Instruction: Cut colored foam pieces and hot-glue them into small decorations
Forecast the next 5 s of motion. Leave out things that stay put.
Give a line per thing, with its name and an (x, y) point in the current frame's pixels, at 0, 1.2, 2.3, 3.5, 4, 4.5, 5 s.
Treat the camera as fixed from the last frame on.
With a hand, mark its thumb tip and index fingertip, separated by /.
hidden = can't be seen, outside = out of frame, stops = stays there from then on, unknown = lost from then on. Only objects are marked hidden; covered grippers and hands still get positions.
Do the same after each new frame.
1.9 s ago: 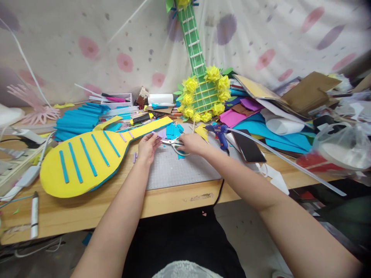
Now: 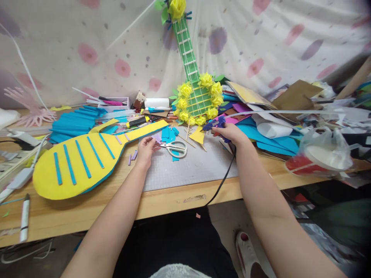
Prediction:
blue hot glue gun: (219, 124) (178, 135) (179, 137) (179, 135) stops
right hand: (212, 128)/(213, 131) (175, 140)/(179, 146) stops

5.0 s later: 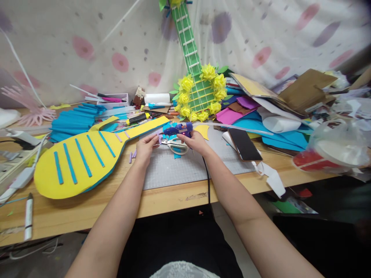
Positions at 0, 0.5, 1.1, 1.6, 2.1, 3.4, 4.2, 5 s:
blue hot glue gun: (182, 130) (182, 129) (216, 127) (214, 131) (211, 133) stops
small purple foam piece: (160, 138) (161, 138) (155, 134) (154, 135) (153, 136) (157, 137) (152, 137) (148, 136)
left hand: (160, 136)/(158, 134) (162, 136)/(160, 135) (156, 133)/(154, 134) (154, 133)/(152, 134) (153, 132)/(151, 136) (155, 132)/(155, 135) (150, 131)/(150, 137) (146, 132)/(145, 131)
right hand: (178, 135)/(181, 140) (178, 134)/(181, 138) (210, 129)/(213, 128) (210, 138)/(219, 134) (200, 146)/(210, 152) (158, 139)/(158, 141) (170, 133)/(168, 137) (176, 144)/(174, 142)

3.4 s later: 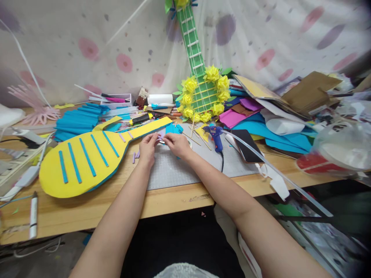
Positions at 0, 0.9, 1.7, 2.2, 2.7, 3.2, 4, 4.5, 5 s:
white-handled scissors: (166, 144) (166, 144) (170, 142) (171, 141) (170, 142) (171, 142) (172, 143) (174, 139) (174, 142)
small purple foam piece: (160, 137) (156, 137) (151, 136) (159, 137) (159, 136) (160, 138) (158, 138) (162, 138) (161, 137)
left hand: (158, 133)/(159, 136) (154, 132)/(154, 137) (149, 132)/(149, 132) (157, 136)/(158, 135) (160, 138)/(160, 136) (160, 137)/(161, 139) (161, 136)/(161, 140) (162, 137)/(162, 137) (163, 139)/(160, 137)
right hand: (162, 139)/(161, 142) (173, 133)/(172, 137) (179, 145)/(177, 142) (169, 146)/(174, 138) (166, 148)/(173, 144) (167, 146)/(176, 145) (167, 149)/(176, 146) (171, 143)/(178, 143) (170, 149)/(178, 146)

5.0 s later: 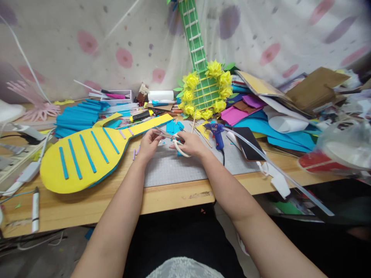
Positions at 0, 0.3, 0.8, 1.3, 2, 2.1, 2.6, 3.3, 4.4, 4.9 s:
small purple foam piece: (162, 134) (162, 135) (162, 135) (162, 136) (159, 136) (159, 136) (154, 132) (155, 132) stops
left hand: (164, 136)/(161, 134) (164, 135)/(162, 135) (161, 134)/(162, 134) (162, 135)/(163, 136) (161, 133)/(161, 138) stops

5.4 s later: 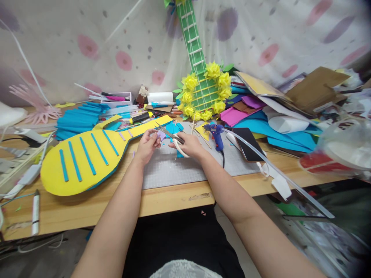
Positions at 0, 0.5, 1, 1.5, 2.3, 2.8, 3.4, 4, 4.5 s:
small purple foam piece: (158, 134) (161, 134) (161, 135) (161, 136) (160, 135) (158, 135) (158, 136) (164, 140) (163, 138)
left hand: (159, 133)/(157, 132) (161, 136)/(160, 133) (161, 136)/(160, 133) (161, 136)/(161, 134) (160, 135)/(161, 137) (160, 135)/(162, 135) (160, 136)/(160, 137) (170, 142)/(164, 142) (165, 137)/(166, 137)

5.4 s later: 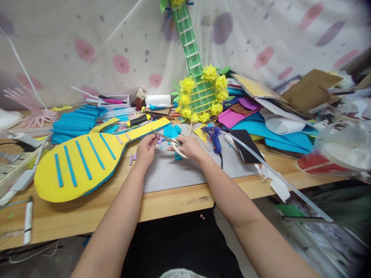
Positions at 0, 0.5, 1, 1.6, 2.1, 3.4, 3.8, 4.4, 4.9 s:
white-handled scissors: (172, 142) (172, 142) (173, 140) (170, 144) (170, 142) (176, 141) (176, 143) (177, 146) (178, 145)
small purple foam piece: (158, 137) (158, 139) (159, 137) (157, 139) (157, 139) (157, 143) (142, 142) (147, 142) (150, 144)
left hand: (157, 140)/(159, 137) (158, 140)/(161, 142) (158, 139)/(160, 138) (158, 140)/(159, 140) (158, 138)/(158, 141) (156, 136)/(156, 140) (143, 137)/(141, 143) (145, 132)/(149, 137) (148, 134)/(150, 138)
right hand: (167, 148)/(177, 148) (167, 151)/(176, 147) (169, 147)/(177, 147) (166, 153)/(175, 148) (166, 150)/(176, 149) (178, 145)/(181, 142) (180, 147)/(181, 142) (179, 140)/(181, 136) (181, 137)/(181, 136)

